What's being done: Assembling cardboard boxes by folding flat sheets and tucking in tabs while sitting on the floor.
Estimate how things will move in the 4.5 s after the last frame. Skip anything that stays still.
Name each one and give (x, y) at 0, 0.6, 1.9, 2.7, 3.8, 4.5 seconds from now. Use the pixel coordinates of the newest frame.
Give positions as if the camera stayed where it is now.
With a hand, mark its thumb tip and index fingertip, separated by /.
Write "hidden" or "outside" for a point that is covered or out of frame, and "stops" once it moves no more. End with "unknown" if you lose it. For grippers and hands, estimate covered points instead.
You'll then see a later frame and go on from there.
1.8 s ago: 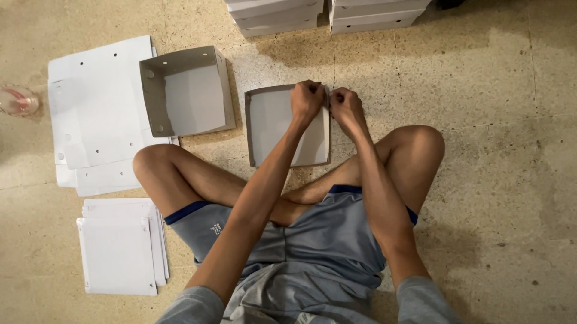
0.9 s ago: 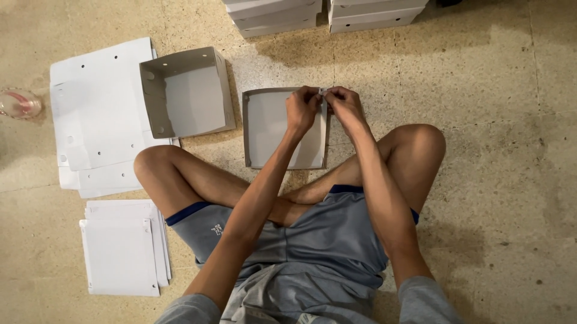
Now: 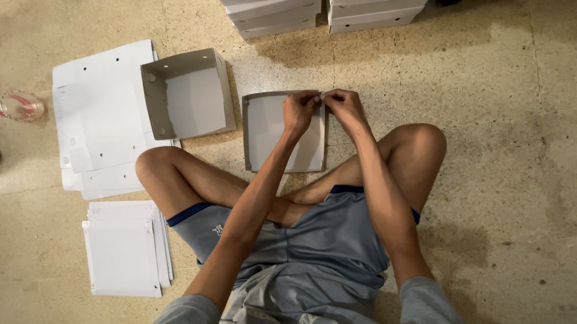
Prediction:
left hand: (317, 100)/(319, 95) (317, 103)/(318, 98) (316, 108)/(321, 103) (321, 107)/(321, 103) (316, 107)/(319, 107) (315, 104)/(316, 108)

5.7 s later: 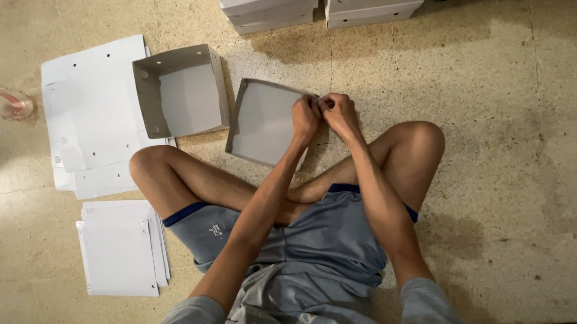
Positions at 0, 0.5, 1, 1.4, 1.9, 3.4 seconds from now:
shallow white cardboard box lid: (270, 124) (274, 124) (274, 124) (274, 125) (296, 125) (299, 124)
left hand: (316, 101)/(315, 105) (315, 100)/(316, 106) (315, 101)/(315, 109) (308, 106)/(310, 104) (267, 104)/(258, 90) (257, 91)/(266, 85)
right hand: (323, 103)/(318, 104) (327, 104)/(320, 102) (327, 104)/(321, 100) (323, 103)/(321, 106) (335, 94)/(337, 95) (338, 86)/(330, 79)

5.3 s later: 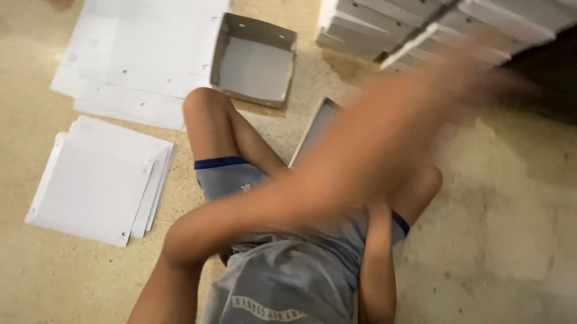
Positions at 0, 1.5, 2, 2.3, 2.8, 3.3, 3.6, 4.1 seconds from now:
shallow white cardboard box lid: (317, 131) (302, 112) (299, 103) (296, 102) (303, 98) stops
deep cardboard box base with holes: (253, 61) (303, 114) hidden hidden hidden hidden hidden hidden
right hand: (364, 171)/(366, 162) (341, 124)/(349, 106) (329, 123)/(331, 118) (329, 118)/(335, 110) (330, 118)/(342, 111) (331, 127)/(331, 125) (331, 131)/(335, 126) (329, 131)/(331, 130)

